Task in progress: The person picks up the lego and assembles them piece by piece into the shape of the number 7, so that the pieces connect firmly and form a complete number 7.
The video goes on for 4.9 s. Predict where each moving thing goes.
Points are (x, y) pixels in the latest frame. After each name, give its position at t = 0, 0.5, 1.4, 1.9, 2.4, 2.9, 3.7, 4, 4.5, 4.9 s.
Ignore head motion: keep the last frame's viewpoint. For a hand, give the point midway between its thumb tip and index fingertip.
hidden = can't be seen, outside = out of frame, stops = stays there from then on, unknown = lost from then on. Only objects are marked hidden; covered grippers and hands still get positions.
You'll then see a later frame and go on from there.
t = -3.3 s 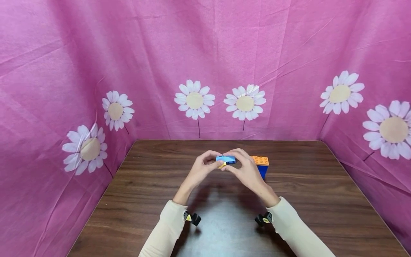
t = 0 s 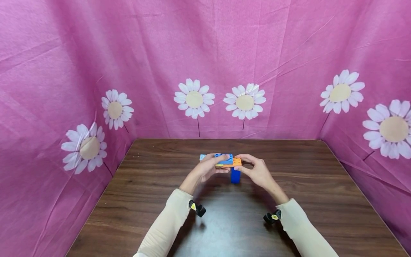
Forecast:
small pale blue lego brick: (202, 157) (202, 157) (202, 157) (202, 157) (203, 158) (204, 159) (207, 143) (216, 142) (235, 149) (239, 154)
left hand: (234, 158) (234, 159) (232, 157) (210, 150) (209, 160) (208, 162) (212, 145) (220, 145) (239, 152) (243, 158)

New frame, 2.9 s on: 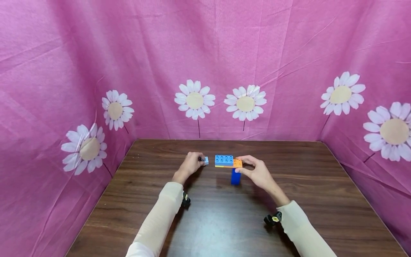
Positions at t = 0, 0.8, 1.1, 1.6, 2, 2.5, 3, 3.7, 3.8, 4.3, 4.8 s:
small pale blue lego brick: (205, 161) (208, 144) (217, 144) (236, 151) (240, 156) (240, 160) stops
left hand: (208, 163) (212, 146) (221, 146) (240, 154) (244, 160) (244, 164) (244, 165) (244, 165) (244, 165) (243, 164) (226, 162)

